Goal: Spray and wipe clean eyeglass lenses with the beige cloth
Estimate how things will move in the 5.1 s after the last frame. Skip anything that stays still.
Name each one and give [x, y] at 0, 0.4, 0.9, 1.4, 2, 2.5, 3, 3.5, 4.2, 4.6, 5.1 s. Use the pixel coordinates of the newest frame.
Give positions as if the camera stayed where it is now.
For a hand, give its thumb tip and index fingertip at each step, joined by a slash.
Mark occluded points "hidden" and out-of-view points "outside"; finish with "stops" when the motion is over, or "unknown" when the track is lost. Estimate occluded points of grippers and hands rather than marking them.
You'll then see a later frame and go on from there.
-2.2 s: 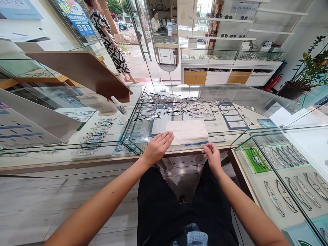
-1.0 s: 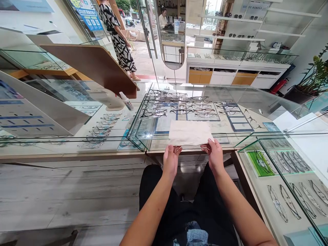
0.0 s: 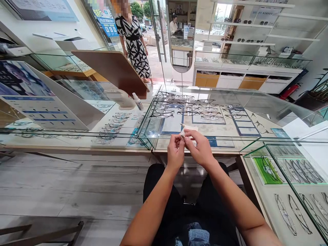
beige cleaning cloth: [189, 133] [188, 157] [191, 167] [192, 167] [191, 167] [189, 165] [189, 163] [190, 161] [187, 160] [188, 160] [202, 173]
left hand: [184, 138]/[182, 141] [185, 142]/[183, 147] [192, 155]/[187, 158] [193, 156]/[191, 158] [191, 155]/[190, 158] [186, 155]/[184, 159] [186, 150]/[185, 153] [178, 148]/[177, 149] [171, 148]/[170, 148] [170, 148]/[169, 147] [195, 161]/[201, 161]
right hand: [186, 138]/[183, 138] [188, 145]/[180, 143] [190, 154]/[195, 157] [192, 151]/[196, 156] [193, 156]/[196, 158] [196, 162]/[199, 165] [195, 161]/[198, 164] [200, 163]/[202, 166] [202, 164]/[207, 165] [207, 165]/[210, 163] [196, 167]/[194, 159]

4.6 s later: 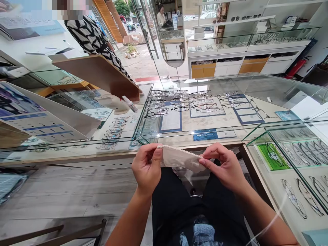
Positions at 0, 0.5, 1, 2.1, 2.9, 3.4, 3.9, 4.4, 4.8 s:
beige cleaning cloth: [180, 158] [193, 171] [193, 164] [208, 157] [208, 155] [200, 148] [201, 148] [205, 149] [187, 144]
left hand: [160, 148]/[160, 147] [185, 159]/[190, 158] [190, 157]/[184, 160] [194, 163]/[193, 164] [191, 152]/[183, 153] [179, 139]/[186, 143] [182, 140]/[188, 141] [200, 147]/[202, 148] [188, 123]/[188, 133]
right hand: [200, 161]/[204, 158] [185, 166]/[184, 157] [201, 146]/[201, 156] [214, 143]/[216, 153] [216, 135]/[219, 148] [216, 134]/[214, 144] [220, 135]/[215, 146] [204, 150]/[204, 149] [252, 103]/[254, 107]

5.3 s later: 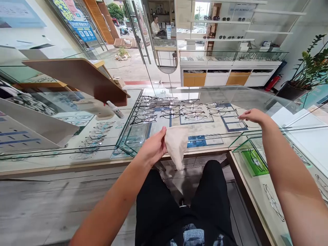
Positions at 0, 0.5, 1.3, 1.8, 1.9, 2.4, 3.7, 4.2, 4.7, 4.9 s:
beige cleaning cloth: [176, 144] [171, 121] [176, 89] [179, 98] [180, 98] [178, 98] [179, 94] [179, 96] [176, 95] [179, 95]
left hand: [168, 126]/[174, 130] [161, 110]/[164, 110] [176, 82]/[171, 86] [179, 85]/[176, 88] [181, 88]/[174, 86] [184, 91]/[183, 93] [183, 89]/[184, 90] [177, 84]/[180, 92] [177, 84]/[179, 88] [179, 87]/[182, 92]

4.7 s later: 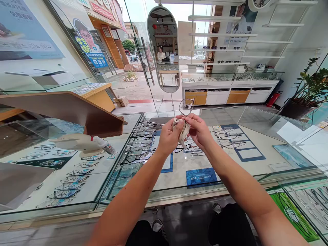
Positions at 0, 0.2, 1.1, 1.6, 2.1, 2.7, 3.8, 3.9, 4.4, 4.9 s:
beige cleaning cloth: [183, 133] [187, 132] [184, 128] [174, 125] [171, 127] [174, 128] [171, 132] [173, 133] [168, 129] [173, 129]
thin-framed eyeglasses: [186, 116] [187, 116] [187, 114] [178, 119] [174, 124] [178, 124] [175, 128] [177, 128] [172, 129] [176, 128]
left hand: [185, 120]/[185, 121] [188, 124]/[190, 126] [179, 117]/[184, 124] [169, 109]/[175, 116] [168, 111]/[176, 117] [173, 118]/[176, 119] [170, 113]/[172, 121] [170, 114]/[174, 120] [173, 114]/[170, 122] [180, 120]/[175, 119]
right hand: [186, 117]/[186, 122] [189, 114]/[189, 119] [188, 113]/[187, 116] [180, 122]/[182, 125] [177, 127]/[182, 131] [180, 123]/[183, 128] [176, 128]/[179, 132] [178, 126]/[182, 130] [173, 130]/[175, 132] [177, 125]/[179, 129]

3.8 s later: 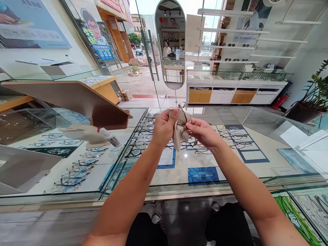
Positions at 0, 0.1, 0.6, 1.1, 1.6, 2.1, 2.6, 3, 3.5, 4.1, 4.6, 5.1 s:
beige cleaning cloth: [179, 128] [181, 130] [176, 125] [181, 126] [176, 123] [175, 125] [177, 125] [137, 59] [147, 68] [155, 75] [153, 74] [153, 74]
thin-framed eyeglasses: [183, 124] [185, 125] [180, 126] [184, 125] [183, 121] [186, 114] [186, 115] [199, 17] [193, 48] [201, 54] stops
left hand: [180, 110]/[181, 118] [180, 110]/[183, 117] [183, 111]/[178, 118] [190, 117]/[183, 116] [167, 102]/[172, 110] [191, 121]/[180, 114] [193, 123]/[186, 105] [185, 47]/outside unknown
right hand: [185, 125]/[187, 129] [188, 123]/[190, 127] [182, 127]/[183, 129] [186, 122]/[187, 127] [187, 120]/[187, 124] [198, 115]/[200, 122] [201, 117]/[202, 120] [222, 61]/[261, 1] [216, 62]/[233, 42] [220, 74]/[234, 49] [222, 76]/[232, 52] [229, 71]/[239, 38]

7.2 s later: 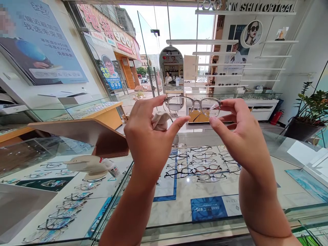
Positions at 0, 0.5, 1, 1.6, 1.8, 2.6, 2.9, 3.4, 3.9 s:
beige cleaning cloth: [160, 121] [164, 118] [161, 117] [160, 121] [155, 115] [159, 118] [159, 125] [158, 123] [161, 118]
thin-framed eyeglasses: [194, 105] [197, 102] [196, 102] [193, 104] [192, 101] [189, 100] [190, 105] stops
left hand: [188, 116]/[170, 97] [189, 115]/[174, 98] [188, 114]/[172, 99] [188, 114]/[169, 92] [184, 110]/[165, 93] [186, 110]/[160, 92] [190, 120]/[154, 94] [190, 115]/[157, 95] [190, 111]/[161, 92]
right hand: [211, 119]/[217, 104] [216, 117]/[227, 94] [214, 115]/[225, 98] [209, 117]/[215, 104] [209, 115]/[219, 96] [231, 103]/[224, 95] [231, 98]/[222, 97] [231, 98]/[225, 99] [231, 95]/[220, 97]

